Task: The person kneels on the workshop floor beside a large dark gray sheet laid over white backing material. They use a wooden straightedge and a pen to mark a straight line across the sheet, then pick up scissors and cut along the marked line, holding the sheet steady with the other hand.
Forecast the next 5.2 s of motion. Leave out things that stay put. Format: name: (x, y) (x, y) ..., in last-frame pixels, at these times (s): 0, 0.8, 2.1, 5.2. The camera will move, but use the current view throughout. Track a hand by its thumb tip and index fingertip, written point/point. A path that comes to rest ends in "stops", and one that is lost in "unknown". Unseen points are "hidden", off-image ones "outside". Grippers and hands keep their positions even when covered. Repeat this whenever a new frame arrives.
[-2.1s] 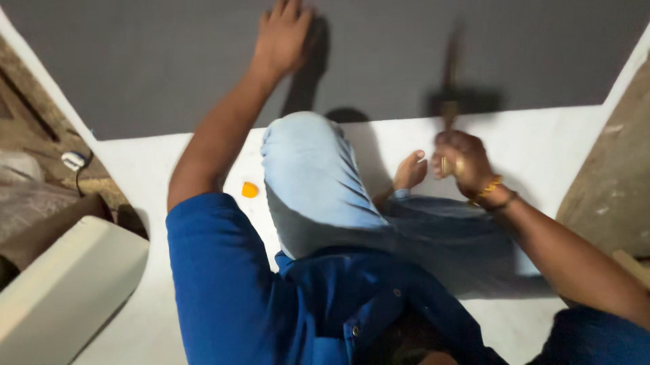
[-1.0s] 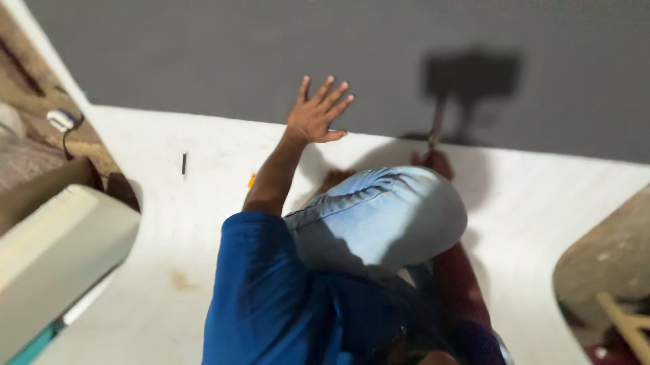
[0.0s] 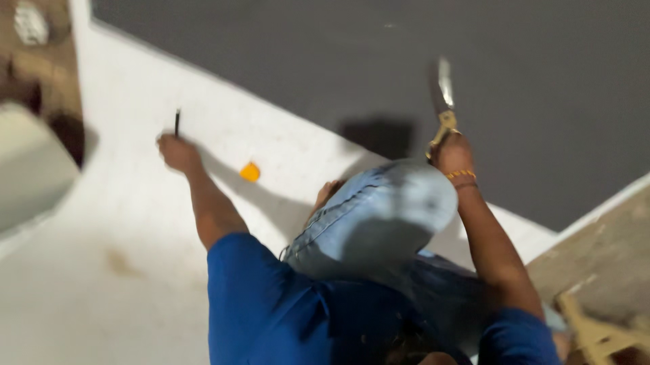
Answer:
brass-handled scissors: (446, 112) (455, 180) stops
black marker pen: (177, 123) (577, 158) hidden hidden
left hand: (173, 129)/(171, 129) (550, 147)/(567, 132) (494, 177)/(498, 167) (586, 102)/(594, 80)
right hand: (428, 130)/(445, 125) (570, 155)/(565, 140) unknown

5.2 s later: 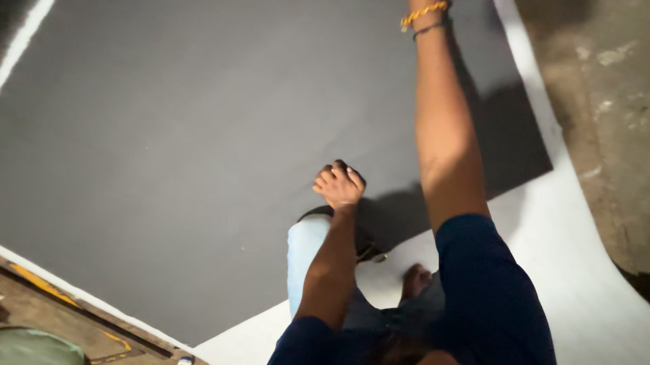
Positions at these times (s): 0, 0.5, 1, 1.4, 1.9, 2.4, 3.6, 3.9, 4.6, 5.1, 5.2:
black marker pen: hidden hidden (374, 24) (227, 127) (156, 120) (162, 114) (257, 192) (259, 183) (330, 253) (315, 257) (322, 250)
pen cap: hidden hidden hidden hidden hidden hidden (176, 234) (175, 234) (202, 248) (261, 280) (261, 281)
left hand: (351, 157)/(335, 149) (353, 163)/(341, 156) (354, 156)/(340, 149) (297, 174)/(290, 168) (169, 217)/(164, 224) (153, 217)/(146, 225) (170, 215)/(164, 223) (170, 216)/(163, 225) (213, 229)/(191, 236) (280, 265)/(262, 262) (280, 266)/(262, 263)

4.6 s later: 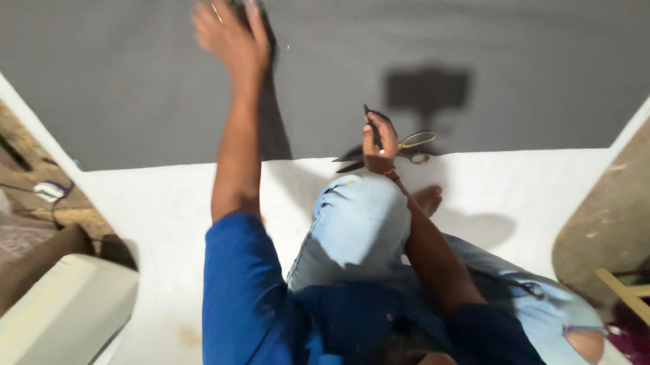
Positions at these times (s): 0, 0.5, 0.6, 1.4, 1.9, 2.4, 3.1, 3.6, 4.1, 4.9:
brass-handled scissors: (400, 148) (400, 148) (400, 148) (400, 148) (400, 148) (400, 148) (376, 140) (368, 151) (360, 172) (377, 174)
black marker pen: (374, 129) (360, 122) (371, 119) (412, 108) (406, 111) (394, 106) (272, 170) (270, 185) (265, 191) (265, 191)
pen cap: (216, 12) (254, 124) (254, 125) (309, 113) (354, 103) hidden hidden hidden hidden hidden
left hand: outside (289, 119)/(265, 103) (290, 119)/(265, 104) (270, 107)/(255, 94) (353, 105)/(348, 74) (341, 110)/(339, 75) (256, 177)/(258, 168) (268, 188)/(266, 174) unknown
right hand: (368, 123)/(370, 110) (354, 118)/(357, 106) (361, 116)/(364, 104) (402, 94)/(408, 86) (390, 96)/(386, 93) (362, 100)/(353, 100) (373, 176)/(372, 143) (385, 149)/(382, 144) (400, 204)/(400, 193) (388, 213)/(395, 219)

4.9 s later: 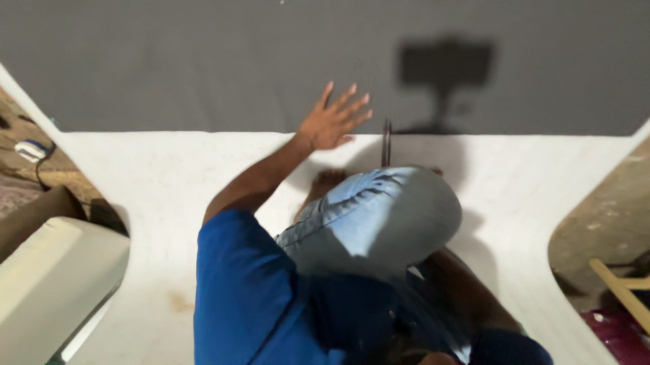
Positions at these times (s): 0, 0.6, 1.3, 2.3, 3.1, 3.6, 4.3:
brass-handled scissors: (387, 150) (371, 170) (366, 156) (366, 146) (369, 112) (373, 82) (377, 24)
left hand: (357, 138)/(372, 107) (347, 144)/(349, 127) (352, 141)/(355, 135) (353, 136)/(352, 133) (352, 134)/(353, 129) (357, 127)/(354, 122) (358, 122)/(357, 119)
right hand: (396, 192)/(403, 198) (391, 215)/(397, 220) (388, 198)/(393, 202) (386, 187)/(391, 189) (340, 122)/(349, 132) (348, 100)/(352, 110) (353, 47)/(357, 65)

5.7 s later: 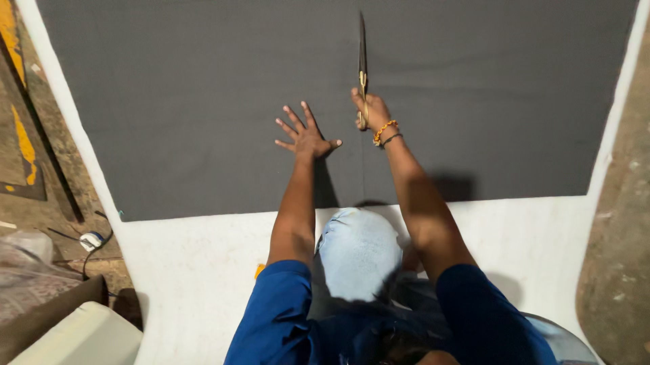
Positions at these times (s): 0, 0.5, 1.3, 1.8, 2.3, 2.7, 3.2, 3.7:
brass-handled scissors: (363, 74) (361, 47) outside outside outside outside outside outside
left hand: (347, 142)/(299, 93) (346, 143)/(300, 98) (346, 145)/(300, 102) (347, 146)/(302, 105) (345, 152)/(304, 116) stops
right hand: (344, 78)/(353, 102) (343, 51)/(352, 77) outside/(351, 28) outside outside outside outside outside

